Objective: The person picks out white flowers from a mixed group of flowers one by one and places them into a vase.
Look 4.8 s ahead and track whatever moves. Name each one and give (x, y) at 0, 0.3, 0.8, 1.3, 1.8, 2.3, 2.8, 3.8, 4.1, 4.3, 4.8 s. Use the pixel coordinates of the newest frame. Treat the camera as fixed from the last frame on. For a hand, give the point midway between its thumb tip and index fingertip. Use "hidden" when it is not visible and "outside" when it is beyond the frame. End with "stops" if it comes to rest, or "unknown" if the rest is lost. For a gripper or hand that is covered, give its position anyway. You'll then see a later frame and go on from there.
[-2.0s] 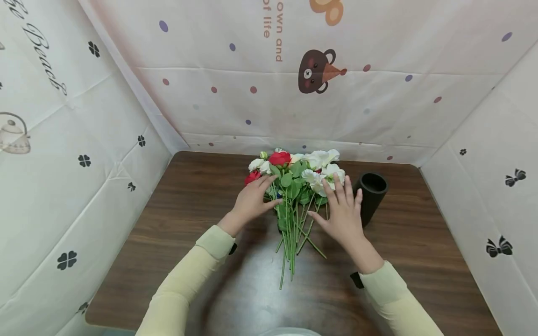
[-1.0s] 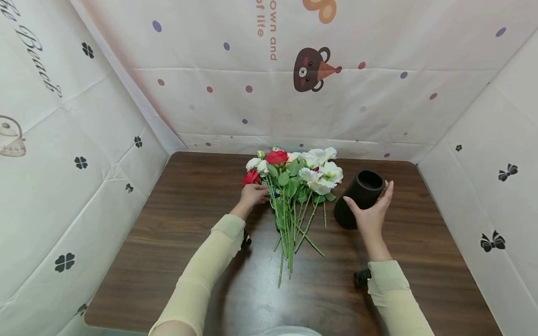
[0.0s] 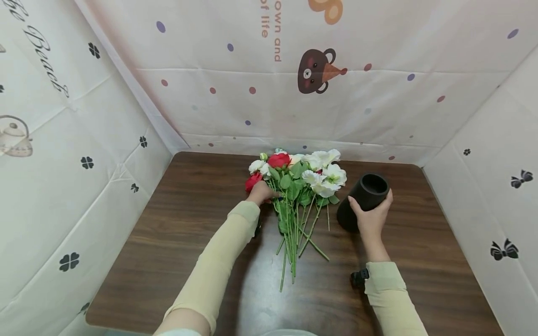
white rose spray with two blooms and a bud: (261, 170) (261, 169) (260, 170) (260, 168) (258, 164) (261, 154) (270, 141) (306, 121) (314, 123) (324, 126) (343, 131)
left hand: (277, 196) (276, 196) (270, 195) (267, 190) (260, 188) (258, 184) (263, 177) (294, 161) (308, 160) (315, 160) (337, 158)

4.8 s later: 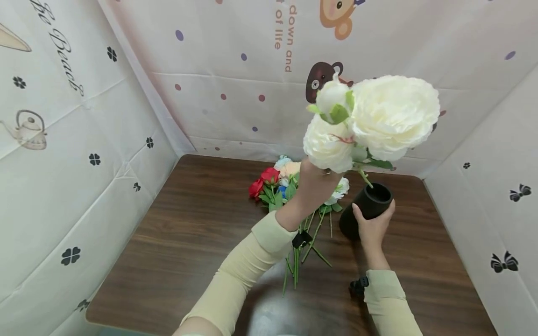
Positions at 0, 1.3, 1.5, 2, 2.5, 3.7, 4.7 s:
white rose spray with two blooms and a bud: (353, 138) (404, 157) (409, 159) (423, 171) (433, 198) stops
left hand: (346, 163) (383, 181) (386, 184) (389, 192) (388, 201) (385, 199) (318, 201)

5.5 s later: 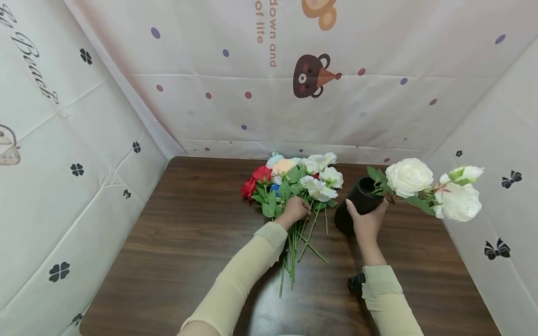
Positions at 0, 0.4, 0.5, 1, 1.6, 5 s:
white ruffled iris: (316, 189) (315, 187) (316, 185) (321, 175) (335, 157) (396, 198)
left hand: (313, 214) (312, 212) (313, 211) (315, 201) (322, 183) (370, 191)

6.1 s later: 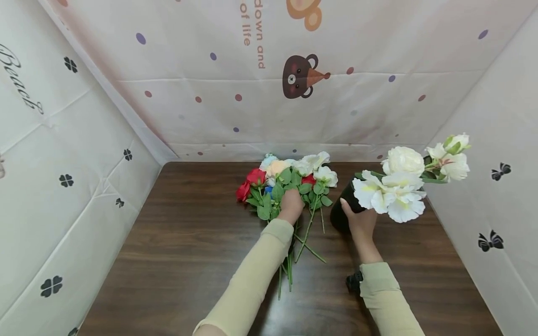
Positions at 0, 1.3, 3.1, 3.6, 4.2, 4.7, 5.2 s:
single white rose: (303, 166) (300, 153) hidden (334, 169) (357, 142) (373, 151) (378, 156)
left hand: (301, 204) (295, 191) unknown

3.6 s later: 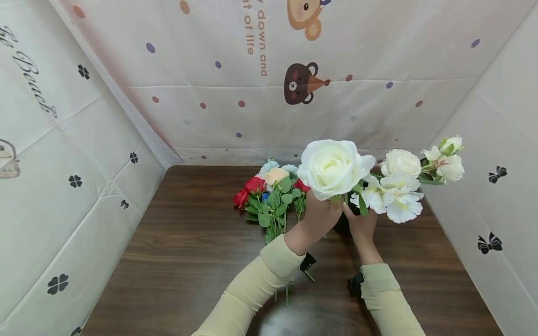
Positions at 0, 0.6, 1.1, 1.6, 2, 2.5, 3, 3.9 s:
single white rose: (333, 170) (355, 145) (371, 154) (375, 159) (360, 159) stops
left hand: (352, 179) (363, 178) (365, 184) (368, 188) (341, 176) (312, 205) (314, 212) (308, 208)

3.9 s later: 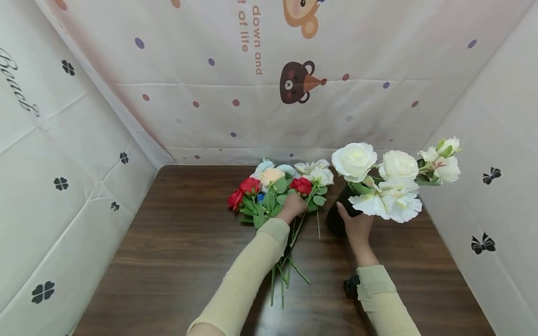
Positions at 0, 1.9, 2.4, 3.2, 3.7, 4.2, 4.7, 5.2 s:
single cream-white rose: (320, 177) hidden hidden (351, 160) (358, 164) (364, 167) stops

